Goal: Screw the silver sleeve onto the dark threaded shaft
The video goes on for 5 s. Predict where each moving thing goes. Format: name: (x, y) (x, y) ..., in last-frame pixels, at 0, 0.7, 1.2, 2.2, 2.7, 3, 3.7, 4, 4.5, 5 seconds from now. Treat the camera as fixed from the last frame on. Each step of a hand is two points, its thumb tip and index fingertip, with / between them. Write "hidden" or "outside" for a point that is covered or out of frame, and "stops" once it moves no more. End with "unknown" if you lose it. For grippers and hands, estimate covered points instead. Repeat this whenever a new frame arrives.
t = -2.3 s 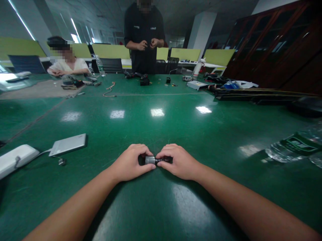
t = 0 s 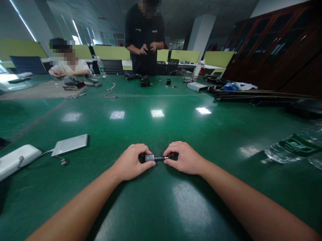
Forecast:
dark threaded shaft: (170, 157) (173, 154) (166, 159) (165, 160) (167, 159) (168, 159) (170, 156) (174, 149) (169, 156) (165, 159)
right hand: (165, 162)/(164, 160) (168, 159)/(166, 157) (160, 164)/(157, 160) (160, 165)/(157, 161) (161, 164)/(160, 161) (162, 163)/(161, 160) (166, 159)/(164, 158) (170, 153)/(168, 151) (164, 159)/(161, 156) (161, 163)/(156, 159)

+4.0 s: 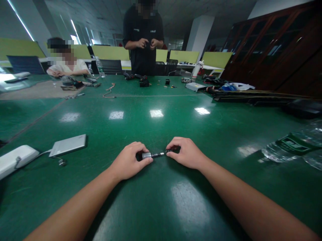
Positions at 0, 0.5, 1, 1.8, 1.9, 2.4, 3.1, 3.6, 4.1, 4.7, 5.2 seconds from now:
dark threaded shaft: (173, 149) (168, 156) (164, 159) (164, 159) (164, 160) (164, 160) (165, 159) (165, 159) (166, 159) (168, 157) (171, 153)
left hand: (152, 159)/(149, 157) (154, 164)/(151, 157) (152, 166)/(149, 159) (154, 165)/(150, 159) (154, 166)/(150, 159) (154, 166)/(150, 159) (154, 165)/(150, 159) (154, 165)/(150, 159) (155, 165)/(150, 159) (154, 164)/(150, 159) (154, 162)/(148, 159)
right hand: (168, 153)/(166, 151) (163, 159)/(160, 156) (159, 163)/(155, 159) (158, 164)/(155, 161) (158, 164)/(155, 161) (159, 164)/(156, 161) (160, 164)/(157, 161) (161, 164)/(158, 161) (161, 164)/(158, 161) (163, 162)/(161, 160) (166, 157)/(165, 155)

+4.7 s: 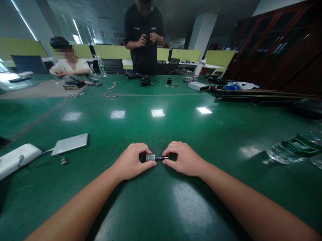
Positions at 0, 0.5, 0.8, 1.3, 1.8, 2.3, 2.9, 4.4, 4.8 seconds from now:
dark threaded shaft: (170, 157) (173, 153) (175, 149) (170, 154) (166, 159) (166, 160) (166, 159) (168, 159) (168, 158)
right hand: (164, 161)/(163, 160) (168, 156)/(166, 155) (170, 153)/(169, 151) (164, 157)/(162, 153) (159, 164)/(156, 160) (159, 165)/(156, 160) (160, 164)/(157, 161) (163, 163)/(159, 161) (163, 163)/(161, 160)

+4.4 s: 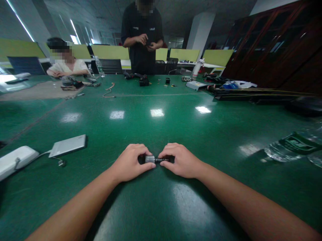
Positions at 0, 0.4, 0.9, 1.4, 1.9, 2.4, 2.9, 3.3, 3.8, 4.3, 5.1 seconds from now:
silver sleeve with black end and rod: (149, 159) (149, 159) (148, 157) (148, 156) stops
dark threaded shaft: (166, 159) (166, 158) (169, 157) (175, 151) (171, 149) (170, 148) (163, 152) (162, 154) (163, 154) (165, 154) (166, 153)
left hand: (155, 166)/(151, 160) (155, 166)/(151, 160) (154, 163)/(151, 158) (153, 161)/(149, 157) (152, 160)/(148, 155) (152, 160)/(148, 154) stops
right hand: (161, 163)/(158, 161) (161, 164)/(159, 160) (163, 162)/(161, 159) (169, 157)/(168, 155) (163, 155)/(161, 149) (165, 153)/(162, 150) (156, 155)/(152, 152) (156, 158)/(151, 153) (157, 157)/(153, 154) (159, 157)/(154, 154) (161, 158)/(156, 154)

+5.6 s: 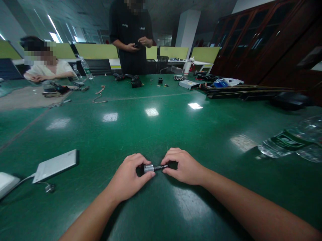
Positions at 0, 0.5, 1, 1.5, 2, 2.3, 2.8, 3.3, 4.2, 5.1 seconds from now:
silver sleeve with black end and rod: (148, 169) (147, 168) (148, 168) (149, 169) (148, 168) (149, 169) (149, 170) (148, 167) (147, 165) (147, 160)
dark threaded shaft: (170, 165) (174, 160) (172, 164) (166, 167) (164, 167) (164, 167) (165, 169) (166, 165) (169, 162) (169, 157)
left hand: (154, 173)/(151, 168) (153, 171)/(150, 169) (153, 173)/(151, 168) (155, 174)/(154, 168) (154, 174)/(152, 167) (154, 174)/(151, 168) (155, 177)/(151, 170) (153, 173)/(149, 167) (154, 171)/(150, 165) (153, 165)/(149, 160)
right hand: (164, 171)/(161, 167) (170, 163)/(168, 162) (165, 170)/(161, 166) (158, 172)/(155, 169) (158, 172)/(153, 168) (159, 174)/(155, 169) (160, 175)/(156, 170) (162, 170)/(158, 167) (163, 166)/(161, 164) (165, 161)/(163, 159)

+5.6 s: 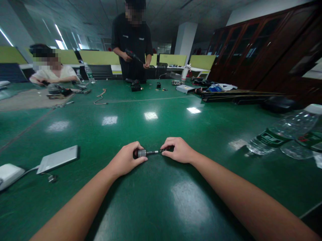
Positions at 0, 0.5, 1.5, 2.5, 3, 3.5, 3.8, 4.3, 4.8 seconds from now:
dark threaded shaft: (167, 149) (157, 152) (156, 154) (160, 154) (163, 153) (168, 150) (166, 151) (157, 154) (157, 154)
right hand: (162, 153)/(161, 151) (152, 156)/(150, 152) (150, 159)/(148, 156) (155, 158)/(153, 156) (159, 157)/(157, 156) (164, 154)/(161, 152) (160, 156)/(157, 153) (151, 158)/(149, 155) (152, 159)/(149, 156)

